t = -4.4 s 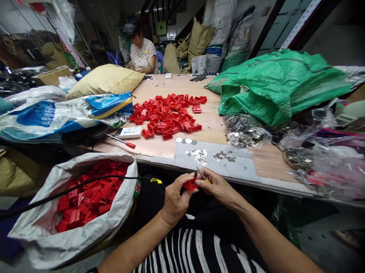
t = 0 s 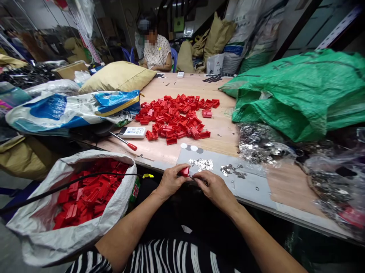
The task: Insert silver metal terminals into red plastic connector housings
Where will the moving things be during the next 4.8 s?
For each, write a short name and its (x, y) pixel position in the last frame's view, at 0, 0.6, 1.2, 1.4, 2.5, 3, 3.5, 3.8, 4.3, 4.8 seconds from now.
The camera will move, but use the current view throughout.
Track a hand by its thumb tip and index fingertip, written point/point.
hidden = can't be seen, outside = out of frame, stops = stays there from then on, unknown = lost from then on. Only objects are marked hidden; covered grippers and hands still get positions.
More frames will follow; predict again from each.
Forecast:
red plastic connector housing: (185, 171) (185, 172) (180, 182) (178, 182) (162, 182) hidden hidden hidden hidden hidden
red plastic connector housing: (172, 140) (172, 140) (172, 140) (172, 140) (172, 140) (172, 140) (170, 143) (167, 172) (178, 189) (180, 190)
small yellow-handled screwdriver: (200, 178) (195, 179) (192, 185) (190, 185) (173, 182) (147, 154) (175, 145) (179, 172) (240, 175) (254, 175)
left hand: (191, 179)/(190, 166) (191, 178)/(190, 168) (176, 175)/(175, 178) (173, 174)/(177, 176) (152, 174)/(158, 175) (140, 177)/(153, 171) (148, 175)/(161, 171) (166, 182)/(158, 166) (179, 190)/(178, 183) (180, 189)/(178, 179)
right hand: (197, 179)/(192, 178) (195, 179)/(191, 177) (193, 188)/(186, 175) (188, 189)/(182, 176) (163, 187)/(165, 181) (143, 159)/(139, 150) (173, 147)/(171, 143) (172, 173)/(169, 172) (233, 174)/(231, 174) (247, 174)/(247, 173)

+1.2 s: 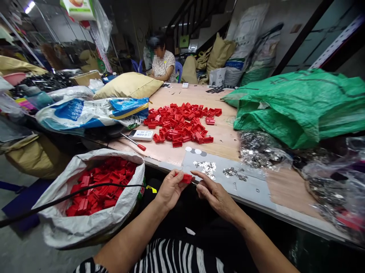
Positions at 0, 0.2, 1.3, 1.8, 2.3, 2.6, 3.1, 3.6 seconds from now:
red plastic connector housing: (186, 179) (185, 179) (171, 178) hidden hidden hidden hidden hidden
red plastic connector housing: (177, 143) (177, 143) (177, 143) (177, 143) (176, 146) (174, 170) (184, 186) (186, 187)
small yellow-handled screwdriver: (197, 182) (196, 182) (181, 178) (156, 153) (181, 148) (186, 171) (241, 177) (255, 178)
left hand: (184, 172)/(182, 175) (180, 172)/(184, 174) (162, 170)/(167, 172) (149, 174)/(161, 169) (157, 173)/(168, 170) (173, 179)/(165, 166) (185, 187)/(183, 182) (187, 185)/(184, 178)
right hand: (199, 184)/(192, 174) (194, 185)/(188, 174) (173, 181)/(173, 177) (153, 158)/(150, 150) (178, 150)/(177, 146) (179, 171)/(176, 171) (235, 175)/(233, 176) (248, 177)/(248, 176)

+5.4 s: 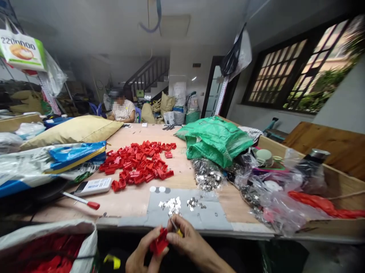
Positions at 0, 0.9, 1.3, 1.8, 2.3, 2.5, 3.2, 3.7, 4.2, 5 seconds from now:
red plastic connector housing: (160, 241) (154, 233) (152, 234) (155, 239) (154, 235) (158, 243) (159, 244) (156, 241) (157, 245) (160, 253)
small yellow-handled screwdriver: (177, 229) (174, 224) (171, 228) (173, 228) (177, 225) (174, 229) (172, 235) stops
left hand: (163, 242)/(158, 227) (162, 239)/(156, 223) (160, 239)/(155, 223) (164, 245)/(160, 227) (160, 240)/(159, 225) (161, 239)/(163, 234) (160, 239)/(161, 236) (162, 247)/(159, 229) (162, 250)/(161, 232) (164, 258)/(164, 240)
right hand: (168, 235)/(171, 231) (165, 229)/(166, 227) (165, 234)/(160, 229) (167, 234)/(168, 237) (168, 231)/(169, 232) (169, 234)/(168, 234) (170, 239)/(168, 240) (172, 240)/(169, 241) (168, 241)/(168, 244) (164, 247)/(172, 242)

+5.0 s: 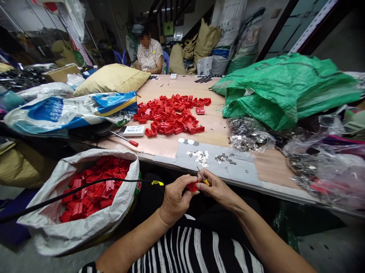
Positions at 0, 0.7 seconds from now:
right hand: (196, 184)/(201, 183) (202, 194)/(199, 188)

